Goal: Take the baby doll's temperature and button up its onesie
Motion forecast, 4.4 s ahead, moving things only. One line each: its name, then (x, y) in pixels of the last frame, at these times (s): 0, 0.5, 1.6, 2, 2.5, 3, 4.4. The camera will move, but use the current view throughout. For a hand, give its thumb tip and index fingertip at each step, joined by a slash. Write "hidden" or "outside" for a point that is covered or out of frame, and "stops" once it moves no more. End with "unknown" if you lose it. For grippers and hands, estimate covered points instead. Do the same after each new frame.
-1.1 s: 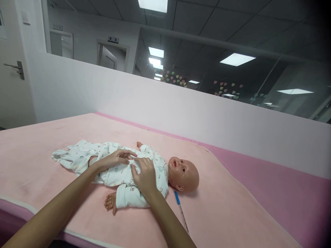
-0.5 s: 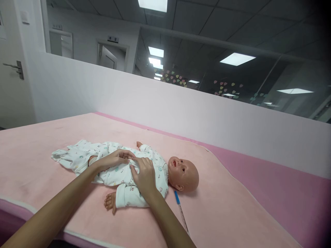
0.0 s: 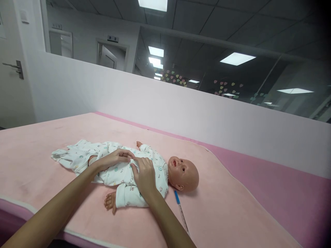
thermometer with blue cap: (182, 211) (182, 211) (182, 211) (182, 211) (182, 211) hidden (162, 195)
left hand: (132, 160)/(137, 158) (133, 159)/(137, 159) (133, 158)/(137, 158) (134, 157)/(137, 154) (131, 153)/(131, 154) (131, 154)/(132, 157) (131, 155)/(132, 157)
right hand: (133, 164)/(132, 159) (133, 164)/(133, 160) (134, 164)/(133, 162) (136, 164)/(134, 162) (183, 221)/(189, 217) unknown

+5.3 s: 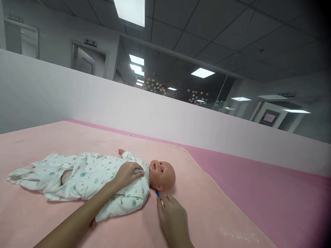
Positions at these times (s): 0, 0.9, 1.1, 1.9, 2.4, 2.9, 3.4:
left hand: (143, 173)/(143, 174) (141, 171)/(145, 169) (141, 169)/(144, 167) (138, 170)/(144, 169) (138, 169)/(144, 169) (138, 169)/(143, 169) (141, 169)/(146, 168)
right hand: (161, 199)/(160, 204) (144, 172)/(142, 165) (145, 172)/(142, 165) (143, 171)/(139, 166) stops

